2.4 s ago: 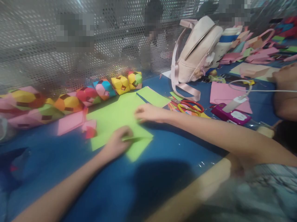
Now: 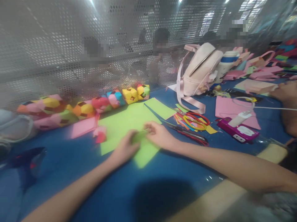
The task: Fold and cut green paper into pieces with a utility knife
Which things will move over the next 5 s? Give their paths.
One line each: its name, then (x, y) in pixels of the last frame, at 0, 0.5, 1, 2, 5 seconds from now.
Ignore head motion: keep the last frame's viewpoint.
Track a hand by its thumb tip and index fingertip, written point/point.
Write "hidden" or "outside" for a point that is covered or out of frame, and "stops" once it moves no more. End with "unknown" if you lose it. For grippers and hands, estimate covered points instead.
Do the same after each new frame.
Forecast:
cut green paper pieces: (145, 150) (119, 118) (84, 126) stops
green paper strip: hidden hidden hidden (139, 127) (142, 156)
left hand: (138, 142)/(139, 135) (112, 119)/(114, 113) (83, 118)/(81, 117) (136, 127)/(131, 124) (133, 127)/(129, 116)
right hand: (146, 136)/(143, 126) (153, 127)/(150, 121) (150, 134)/(144, 135) (166, 129)/(165, 129) (147, 129)/(153, 133)

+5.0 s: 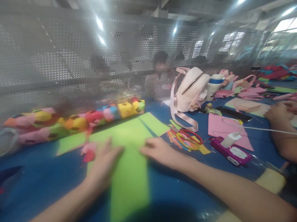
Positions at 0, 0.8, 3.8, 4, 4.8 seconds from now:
green paper strip: (130, 182) (140, 172) stops
left hand: (123, 147)/(120, 134) (132, 160)/(131, 155) (139, 203)/(147, 207) (138, 200)/(146, 203) outside/(152, 204)
right hand: (138, 150)/(144, 154) (143, 145)/(148, 149) unknown

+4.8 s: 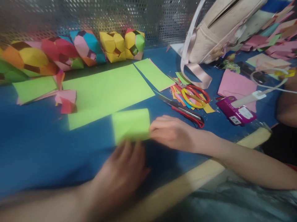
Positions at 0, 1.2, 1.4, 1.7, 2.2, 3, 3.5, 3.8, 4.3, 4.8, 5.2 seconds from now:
green paper strip: (131, 126) (131, 125) (131, 126) (131, 126) (132, 127) (125, 126) (129, 125) (129, 123) (126, 129) (126, 129) (132, 127)
left hand: (146, 166)/(144, 152) (144, 162)/(142, 151) (144, 163)/(143, 151) (145, 164)/(143, 152) (145, 168)/(146, 156) (158, 175)/(150, 155) (157, 174)/(152, 157) (156, 175)/(148, 157) (157, 177)/(149, 155) stops
right hand: (151, 135)/(153, 141) (158, 132)/(154, 139) (158, 132)/(153, 138) (158, 134)/(154, 142) (158, 136)/(158, 144) (128, 153)/(123, 134) (120, 167)/(110, 145) (117, 167)/(105, 140) (132, 153)/(120, 127) (127, 129)/(119, 122) (148, 123)/(141, 115)

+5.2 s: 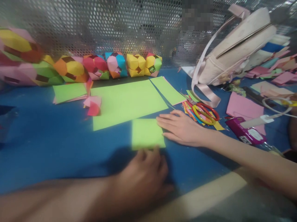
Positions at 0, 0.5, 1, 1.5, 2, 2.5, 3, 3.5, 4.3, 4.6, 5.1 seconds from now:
green paper strip: (147, 134) (145, 133) (146, 135) (146, 134) (144, 134) (147, 134) (144, 136) (147, 134) (157, 130) (157, 119) (148, 127)
red and black utility knife: (195, 124) (195, 124) (195, 124) (195, 124) (195, 124) (195, 124) (195, 124) (195, 124) (195, 124) (195, 124) (191, 120)
left hand: (172, 186)/(163, 163) (171, 185)/(162, 161) (170, 183)/(163, 161) (167, 178)/(161, 160) (169, 182)/(161, 163) (169, 180)/(162, 161) (168, 180)/(160, 162) (168, 181)/(161, 165) (153, 139)/(157, 132) (139, 131)/(154, 129) (153, 140)/(144, 129)
right hand: (163, 132)/(156, 124) (159, 143)/(147, 142) (152, 134)/(143, 134) (155, 136)/(144, 133) (144, 141)/(136, 126) (157, 145)/(149, 123) (134, 144)/(127, 122) (154, 141)/(149, 118) (164, 120)/(162, 121) (177, 127)/(166, 129) (191, 125)/(187, 120)

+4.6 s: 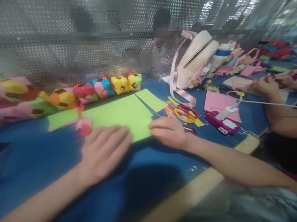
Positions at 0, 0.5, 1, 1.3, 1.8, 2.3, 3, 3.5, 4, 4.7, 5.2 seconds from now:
green paper strip: (137, 128) (135, 137) (136, 138) (136, 138) (138, 137) (137, 137) (139, 137) stops
red and black utility knife: (189, 131) (172, 123) (162, 124) (159, 122) (163, 124) (166, 128) (168, 131) (168, 132) (169, 135) (169, 139) (167, 141)
left hand: (123, 142)/(134, 137) (140, 148)/(134, 140) (138, 149)/(131, 131) (137, 148)/(131, 131) (138, 147)/(131, 131) (138, 148)/(130, 131) (136, 145)/(141, 135) stops
right hand: (154, 132)/(146, 136) (175, 128)/(171, 124) (168, 128)/(162, 126) (164, 127)/(158, 126) (171, 129)/(164, 125) (173, 130)/(165, 129) (174, 133)/(166, 133) (175, 134)/(166, 134) (176, 140)/(168, 139) (177, 144)/(167, 141) (175, 147)/(166, 143)

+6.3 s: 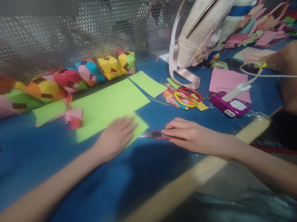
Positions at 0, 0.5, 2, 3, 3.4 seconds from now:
red and black utility knife: (160, 135) (157, 138) (148, 144) (173, 102) hidden
right hand: (170, 140)/(161, 137) (166, 142)/(157, 140) (160, 149)/(151, 148) (175, 108)/(171, 105) (154, 107)/(149, 105)

